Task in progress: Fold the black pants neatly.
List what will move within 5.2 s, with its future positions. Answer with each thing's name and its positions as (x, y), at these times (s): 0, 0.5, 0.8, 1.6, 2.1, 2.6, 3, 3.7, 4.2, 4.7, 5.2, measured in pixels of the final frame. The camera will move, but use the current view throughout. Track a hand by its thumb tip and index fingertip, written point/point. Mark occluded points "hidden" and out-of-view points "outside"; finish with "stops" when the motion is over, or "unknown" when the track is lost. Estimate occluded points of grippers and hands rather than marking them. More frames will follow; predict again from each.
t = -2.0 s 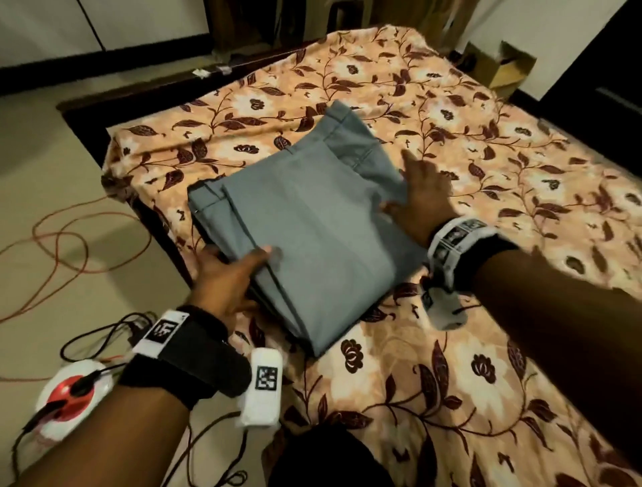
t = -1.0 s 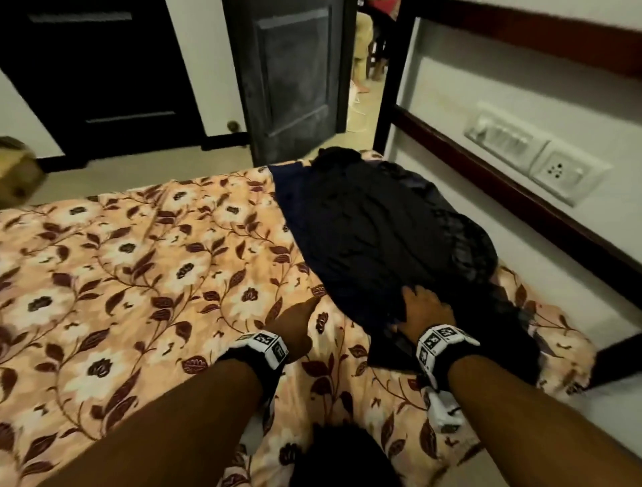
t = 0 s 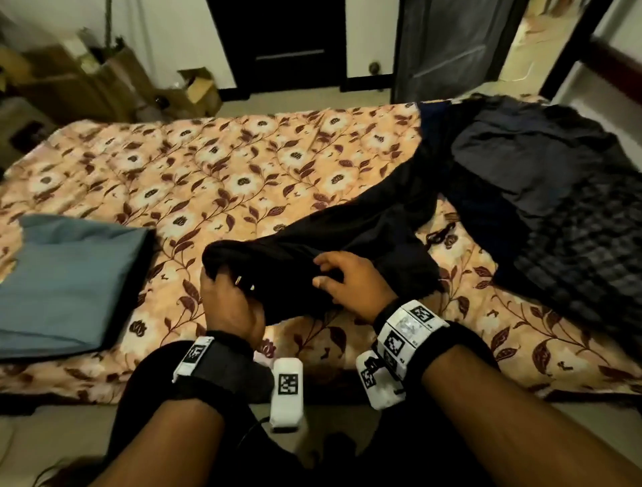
black pants: (336, 246) (281, 292) (304, 286) (291, 254) (276, 253) (282, 261) (278, 266) (263, 280) (281, 280) (285, 270) (302, 267)
left hand: (250, 261)/(241, 247) (224, 301)/(210, 285) (254, 298)/(238, 293) (285, 293)/(290, 282) (305, 320)/(290, 291) (271, 295)/(276, 289) (278, 304)/(273, 307) (326, 317)/(319, 324) (253, 276)/(264, 261) (277, 282)/(283, 277) (294, 289)/(303, 277)
right hand: (315, 279)/(314, 254) (279, 327)/(276, 318) (374, 298)/(398, 278) (325, 293)/(313, 277) (303, 278)/(303, 277) (342, 294)/(335, 259) (342, 325)/(341, 318) (348, 218)/(345, 214) (323, 320)/(341, 304) (348, 303)/(352, 302) (322, 330)/(325, 306)

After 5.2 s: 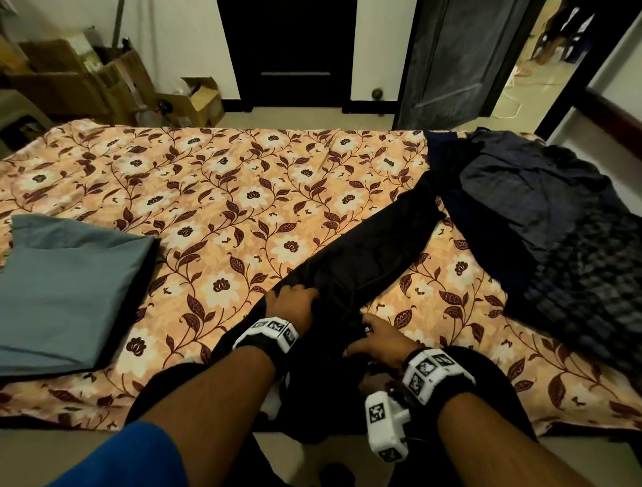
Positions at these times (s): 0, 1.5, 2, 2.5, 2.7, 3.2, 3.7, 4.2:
black pants: (336, 291) (296, 271) (309, 279) (330, 275) (331, 273) (329, 279) (340, 273) (345, 275)
left hand: (310, 310)/(318, 297) (173, 261)/(177, 242) (260, 253)/(287, 266) (342, 346)/(318, 301) (336, 336)/(321, 318) (313, 339)/(325, 303) (323, 318)/(301, 302) (306, 300)/(316, 313)
right hand: (343, 355)/(345, 330) (373, 387)/(336, 353) (349, 388)/(312, 366) (384, 326)/(374, 324) (392, 328)/(371, 318) (378, 337)/(352, 308) (385, 285)/(382, 282) (397, 292)/(393, 285)

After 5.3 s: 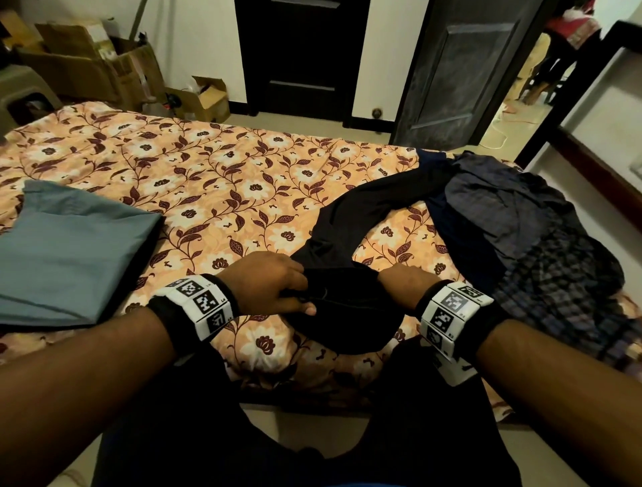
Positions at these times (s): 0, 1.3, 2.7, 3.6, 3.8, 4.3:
black pants: (341, 261) (339, 273) (314, 229) (327, 207) (318, 201) (299, 230)
left hand: (317, 312)/(308, 298) (298, 345)/(299, 313) (257, 140)/(251, 83) (329, 263)/(332, 264) (271, 220)/(282, 216) (281, 263)/(276, 250)
right hand: (388, 283)/(389, 286) (384, 289)/(376, 291) (351, 131)/(353, 113) (348, 256)/(346, 250) (348, 249)/(351, 216) (340, 302)/(325, 264)

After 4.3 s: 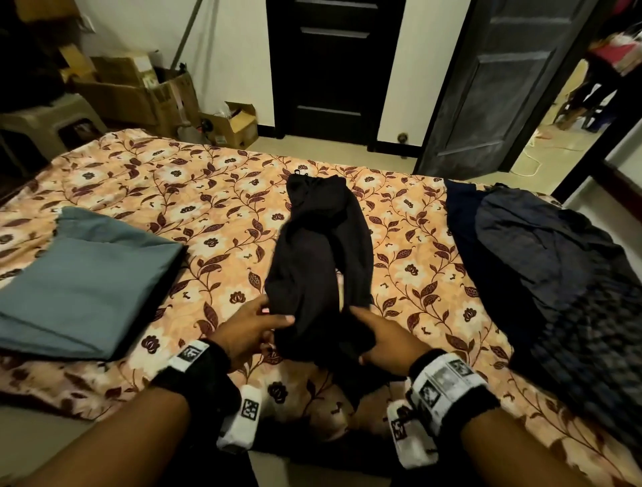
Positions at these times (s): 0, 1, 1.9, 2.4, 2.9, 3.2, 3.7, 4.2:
black pants: (319, 276) (322, 299) (326, 296) (318, 282) (319, 276) (317, 284) (329, 308) (326, 315)
left hand: (297, 314)/(294, 297) (248, 318)/(247, 254) (316, 375)/(311, 340) (271, 336)/(281, 318) (308, 366)/(305, 380) (306, 368)/(307, 386) (290, 317)/(305, 320) (298, 397)/(297, 402)
right hand: (359, 358)/(345, 312) (299, 440)/(277, 430) (323, 335)/(326, 347) (305, 319)/(300, 329) (296, 316)/(313, 329) (316, 340)/(307, 315) (377, 295)/(385, 266) (357, 409)/(351, 409)

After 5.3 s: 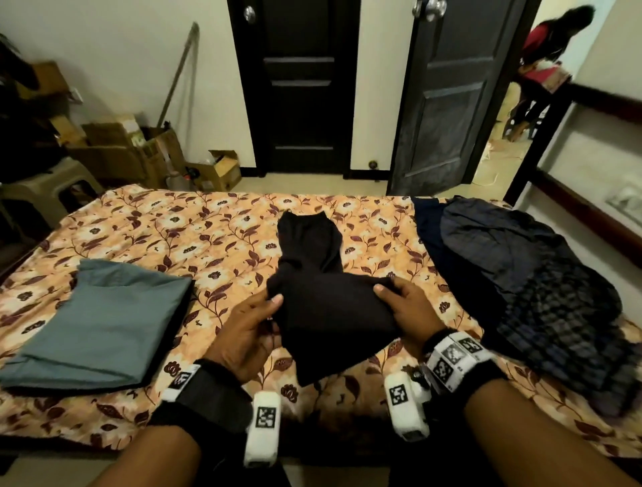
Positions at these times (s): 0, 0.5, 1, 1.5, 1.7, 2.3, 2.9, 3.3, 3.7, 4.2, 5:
black pants: (326, 296) (326, 308) (298, 324) (301, 350) (305, 357) (312, 357) (299, 206) (308, 330) (304, 337) (302, 334) (316, 316)
left hand: (283, 300)/(293, 286) (308, 348)/(317, 344) (252, 357)/(269, 351) (278, 411)/(262, 350) (288, 437)/(261, 358) outside/(299, 459) (272, 220)/(283, 210) (272, 475)/(282, 467) (245, 430)/(272, 413) (252, 425)/(261, 389) (276, 363)/(269, 373)
right hand: (374, 290)/(368, 287) (337, 373)/(328, 373) (339, 375)/(333, 371) (332, 396)/(332, 347) (332, 400)/(330, 356) outside/(344, 451) (324, 221)/(310, 216) (334, 468)/(328, 463) (366, 443)/(327, 407) (356, 409)/(330, 398) (365, 345)/(368, 358)

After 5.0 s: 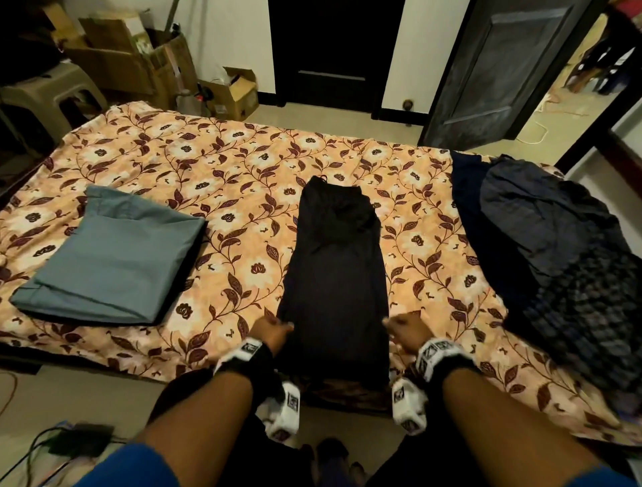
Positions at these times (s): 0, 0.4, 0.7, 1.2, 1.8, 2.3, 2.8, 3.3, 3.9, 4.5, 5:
black pants: (336, 281) (335, 282) (335, 272) (337, 276) (336, 282) (331, 279) (378, 319) (339, 449) (325, 425) (329, 53) (327, 181)
left hand: (291, 324)/(282, 331) (300, 360)/(284, 357) (291, 349)/(286, 350) (290, 346)/(281, 340) (276, 357)/(273, 348) (262, 282)/(265, 275) (257, 96)/outside (251, 369)/(248, 287) (233, 293)/(238, 282) outside (257, 182)/(258, 180)
right hand: (385, 317)/(386, 331) (362, 374)/(368, 366) (372, 350)/(375, 339) (381, 336)/(385, 318) (369, 356)/(371, 350) (399, 347)/(381, 292) (633, 65)/outside (450, 357)/(432, 345) (444, 343)/(426, 330) outside (396, 198)/(400, 186)

